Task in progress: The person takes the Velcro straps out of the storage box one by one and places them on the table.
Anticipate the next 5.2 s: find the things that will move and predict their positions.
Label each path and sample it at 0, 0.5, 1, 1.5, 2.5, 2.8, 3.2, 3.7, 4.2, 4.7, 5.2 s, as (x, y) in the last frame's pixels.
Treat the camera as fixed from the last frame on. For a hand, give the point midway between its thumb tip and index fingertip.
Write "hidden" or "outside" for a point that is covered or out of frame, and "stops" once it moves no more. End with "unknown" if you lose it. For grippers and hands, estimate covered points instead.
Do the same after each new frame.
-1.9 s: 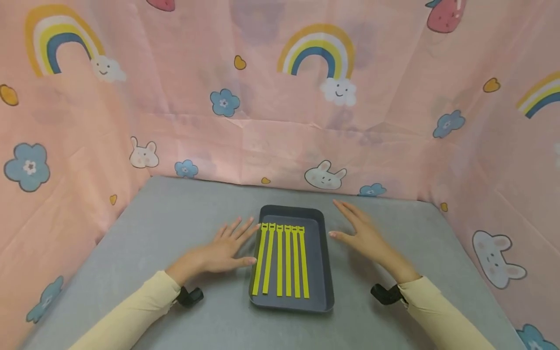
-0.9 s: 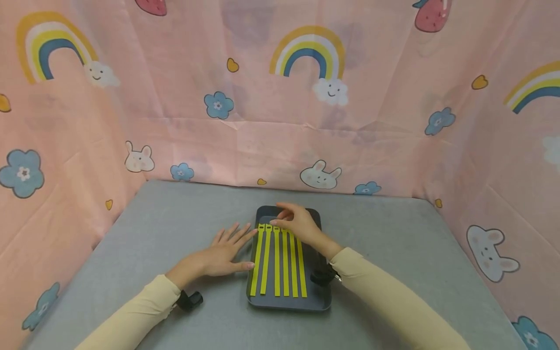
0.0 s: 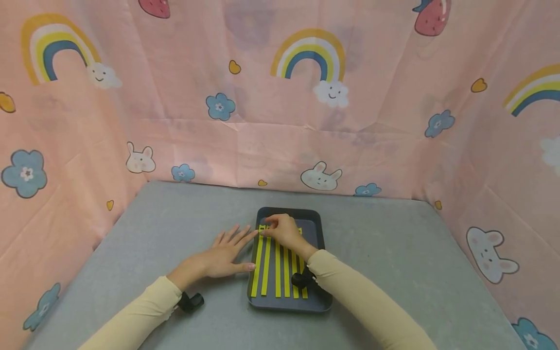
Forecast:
yellow Velcro strap: (258, 261) (258, 261) (258, 261) (258, 261) (259, 261) (258, 260) (259, 256) (259, 250) (265, 238) (276, 231) (295, 231)
right hand: (271, 225) (269, 225) (268, 226) (269, 227) (269, 228) (268, 227) (268, 222) (269, 214) (273, 202) (281, 191) (301, 190)

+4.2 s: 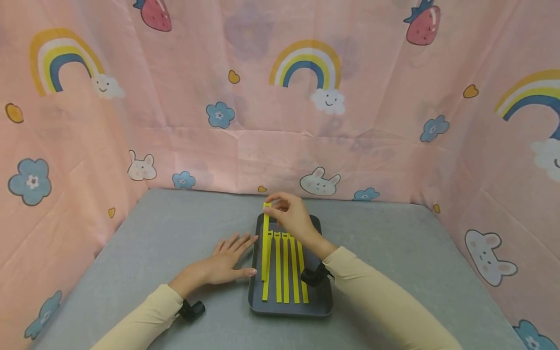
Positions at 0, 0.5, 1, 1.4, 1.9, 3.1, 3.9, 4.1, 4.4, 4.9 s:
yellow Velcro strap: (265, 242) (276, 235) (294, 234) (312, 234) (333, 240) (340, 268) (335, 271) stops
right hand: (272, 206) (280, 195) (299, 194) (318, 193) (338, 197) (342, 228) (337, 234) stops

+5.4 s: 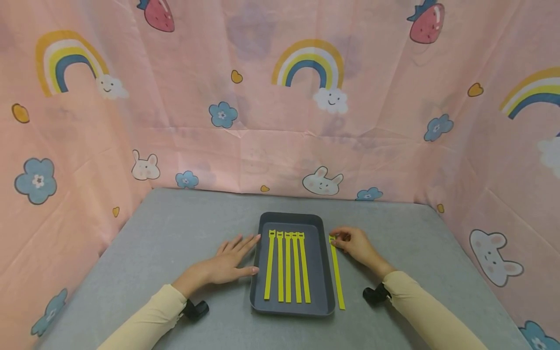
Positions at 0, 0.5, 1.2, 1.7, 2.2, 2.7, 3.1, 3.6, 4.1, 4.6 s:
right hand: (337, 238) (338, 237) (345, 214) (338, 199) (311, 198) (292, 209) (283, 219) (279, 229) stops

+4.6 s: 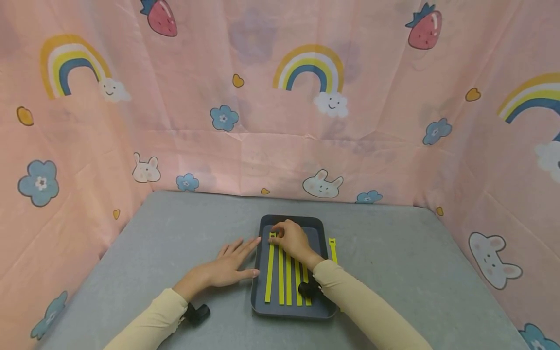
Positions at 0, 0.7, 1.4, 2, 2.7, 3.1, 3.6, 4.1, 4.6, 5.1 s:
yellow Velcro strap: (270, 267) (270, 267) (270, 267) (271, 267) (273, 263) (276, 260) (283, 247) (318, 237) (350, 254) (359, 276)
right hand: (278, 235) (278, 236) (277, 236) (276, 235) (278, 227) (279, 223) (290, 209) (326, 197) (355, 212) (360, 234)

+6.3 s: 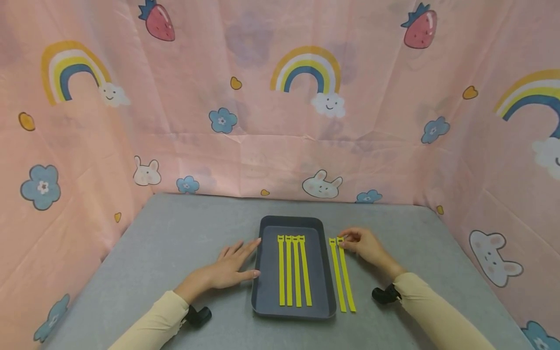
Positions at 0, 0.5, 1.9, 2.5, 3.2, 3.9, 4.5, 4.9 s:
right hand: (346, 239) (345, 241) (344, 240) (350, 222) (324, 216) (291, 227) (288, 235) (287, 236)

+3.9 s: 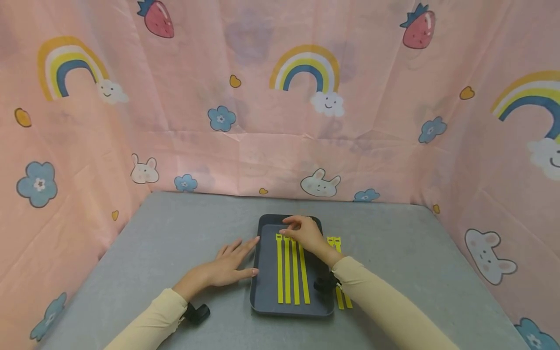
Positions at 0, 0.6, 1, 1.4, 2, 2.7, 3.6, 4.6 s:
yellow Velcro strap: (280, 268) (280, 268) (280, 268) (279, 268) (279, 267) (275, 266) (280, 253) (301, 229)
right hand: (290, 226) (286, 233) (286, 234) (286, 236) (285, 236) (284, 234) (290, 217) (315, 193)

